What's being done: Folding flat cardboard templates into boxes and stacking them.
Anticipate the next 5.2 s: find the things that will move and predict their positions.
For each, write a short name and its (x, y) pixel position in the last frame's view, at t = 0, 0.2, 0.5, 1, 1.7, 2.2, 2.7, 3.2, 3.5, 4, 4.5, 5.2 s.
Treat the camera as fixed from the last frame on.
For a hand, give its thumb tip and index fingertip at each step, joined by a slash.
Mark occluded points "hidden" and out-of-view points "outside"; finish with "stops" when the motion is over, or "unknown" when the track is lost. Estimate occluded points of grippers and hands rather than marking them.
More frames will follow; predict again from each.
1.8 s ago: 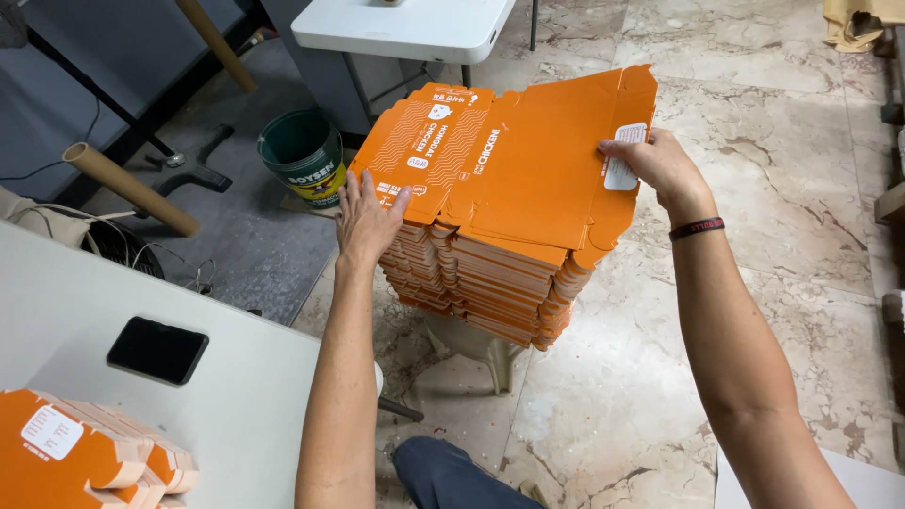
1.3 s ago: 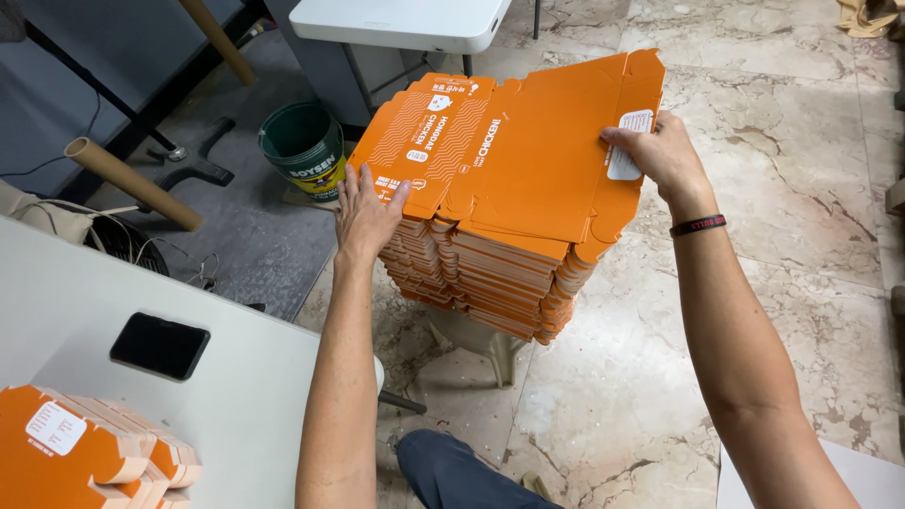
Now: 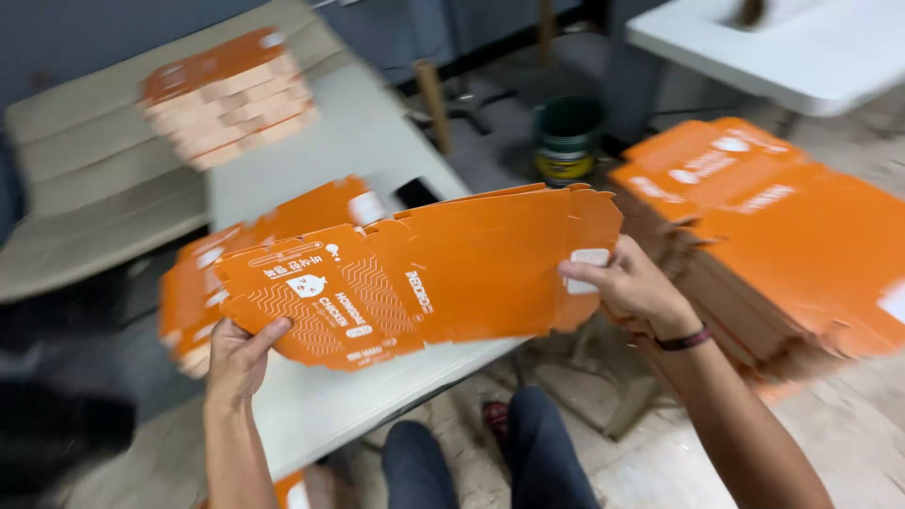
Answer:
bundle of flat orange box templates: (424, 276) (335, 316) (327, 327) (333, 327) (441, 501) outside outside outside outside outside outside outside
left hand: (289, 324)/(272, 290) (220, 382)/(202, 359) (226, 397)/(205, 375) (240, 417)/(237, 422) outside outside (381, 443)/(403, 466) (356, 463)/(374, 502) (332, 486)/outside (311, 504)/outside stops
right hand: (552, 268)/(555, 263) (445, 279)/(439, 251) (456, 270)/(448, 222) (439, 293)/(465, 301) (482, 368)/(486, 370) (439, 425)/(480, 415) (409, 484)/(447, 457) (398, 495)/(407, 460) outside outside outside outside/(426, 500)

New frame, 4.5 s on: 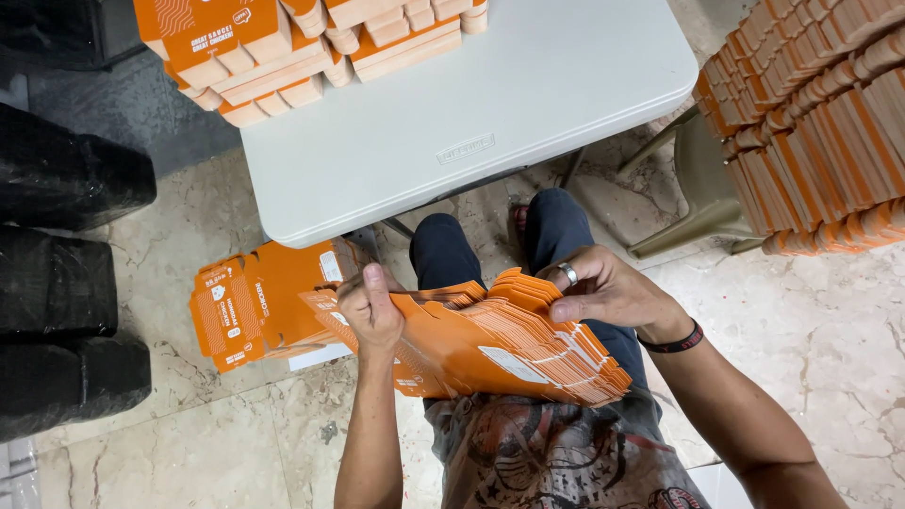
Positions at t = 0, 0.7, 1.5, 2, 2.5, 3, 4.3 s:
right hand: (542, 317)/(535, 320) (538, 328)/(515, 282) (527, 333)/(506, 291) (528, 327)/(510, 288) (537, 323)/(517, 286) (530, 306)/(506, 296) (522, 344)/(506, 296)

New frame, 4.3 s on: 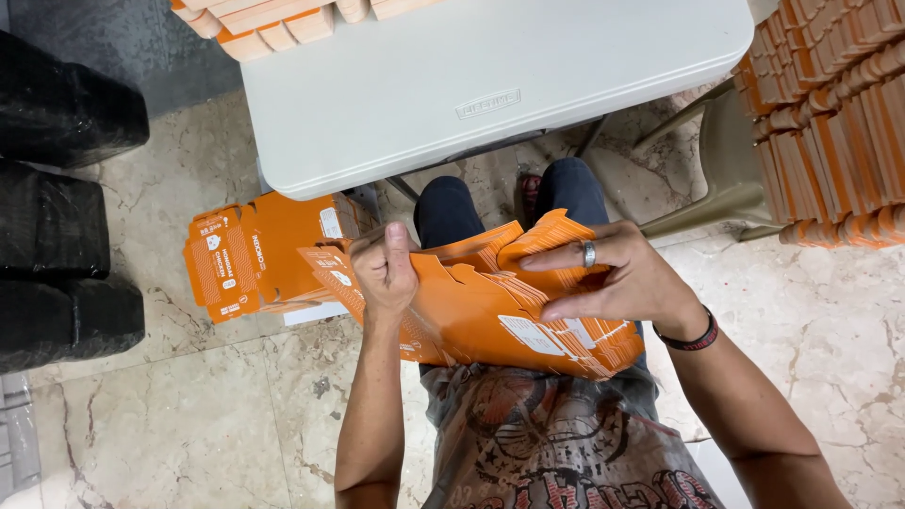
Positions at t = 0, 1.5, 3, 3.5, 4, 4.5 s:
bundle of flat orange box templates: (474, 304) (472, 299) (507, 281) (518, 246) outside outside
left hand: (392, 223)/(414, 270) (393, 224)/(417, 268) (373, 249)/(373, 244) (383, 267)/(374, 244) (70, 3)/outside outside
right hand: (540, 318)/(527, 266) (545, 280)/(530, 274) (633, 225)/(638, 220) (671, 248)/(669, 224) outside outside

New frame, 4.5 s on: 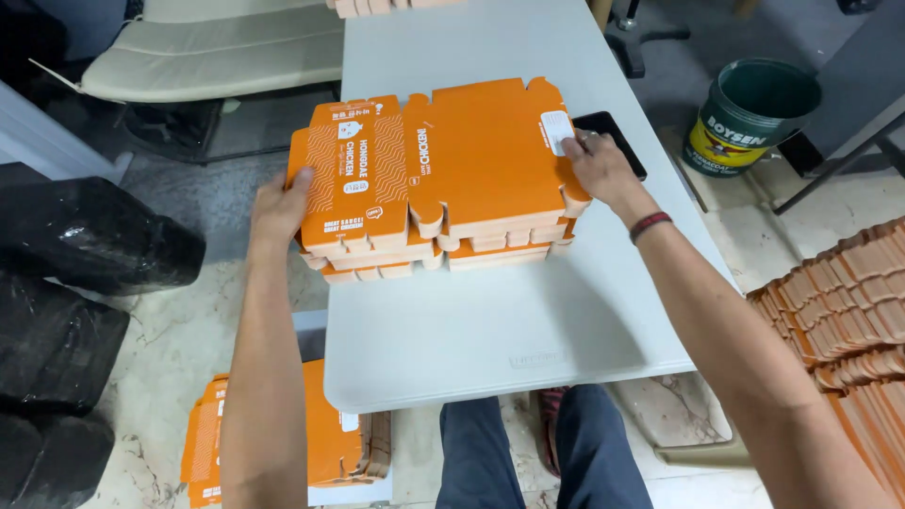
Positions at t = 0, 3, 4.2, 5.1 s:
bundle of flat orange box templates: (436, 158) (466, 195) stops
left hand: (296, 167)/(279, 177) (592, 391)/(581, 334) (417, 471)/(440, 449) (401, 498)/(389, 479)
right hand: (568, 131)/(571, 132) outside (758, 451)/(745, 463) (578, 464)/(628, 472)

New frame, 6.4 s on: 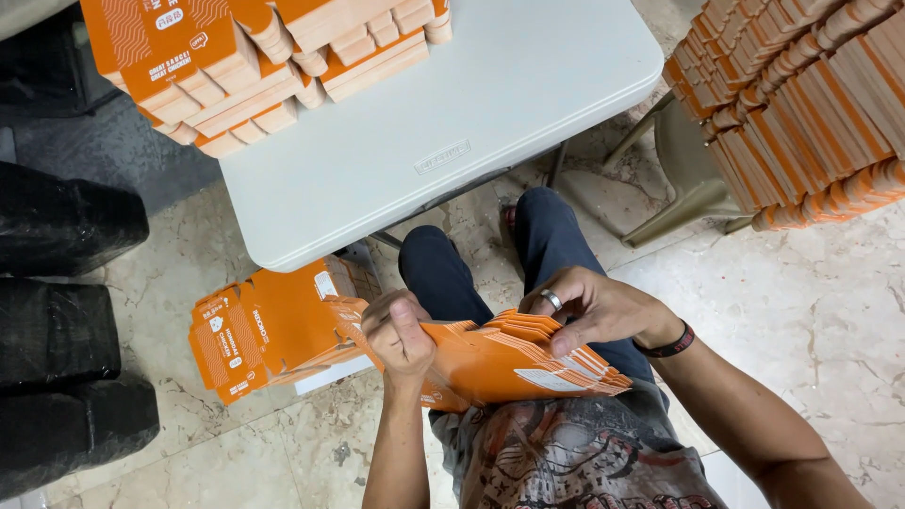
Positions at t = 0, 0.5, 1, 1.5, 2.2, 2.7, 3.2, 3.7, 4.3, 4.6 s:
bundle of flat orange box templates: (481, 361) (475, 340) (501, 323) (531, 265) (525, 274) (525, 274) (506, 280) (489, 286) (373, 60) outside
bundle of flat orange box templates: hidden hidden hidden (495, 290) outside outside outside stops
left hand: (393, 297)/(428, 335) (423, 270)/(427, 316) (514, 205)/(515, 223) (493, 216)/(500, 239) unknown
right hand: (539, 354)/(523, 350) (554, 284)/(530, 276) (572, 268)/(570, 266) (569, 318)/(594, 334) outside outside outside (640, 240)/(648, 213) (550, 43)/(550, 9) outside

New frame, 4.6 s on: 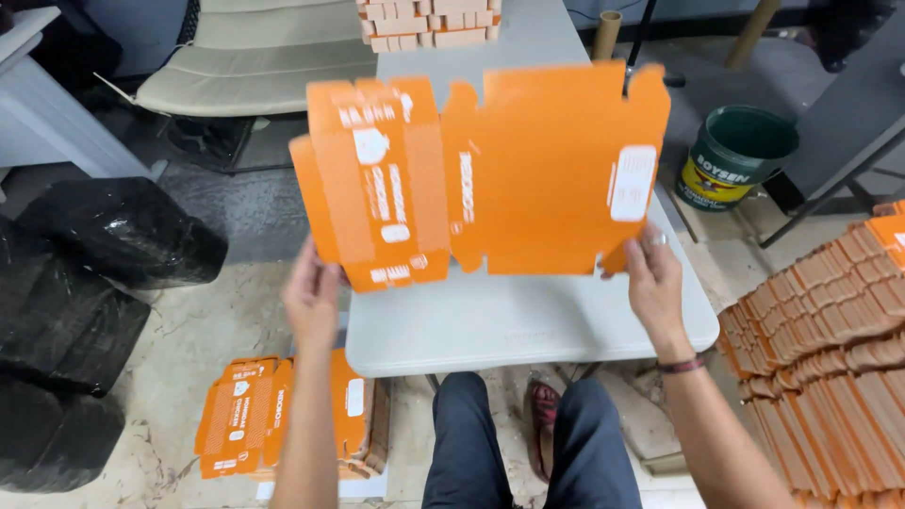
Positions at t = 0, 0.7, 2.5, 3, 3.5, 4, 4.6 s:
bundle of flat orange box templates: (481, 177) (455, 161) stops
bundle of flat orange box templates: (891, 233) hidden outside outside outside outside outside
left hand: (333, 266)/(313, 235) (336, 213)/(335, 207) (564, 427)/(559, 407) outside outside (824, 355)/(781, 341) outside
right hand: (627, 239)/(628, 209) (572, 171)/(579, 192) outside outside outside outside outside

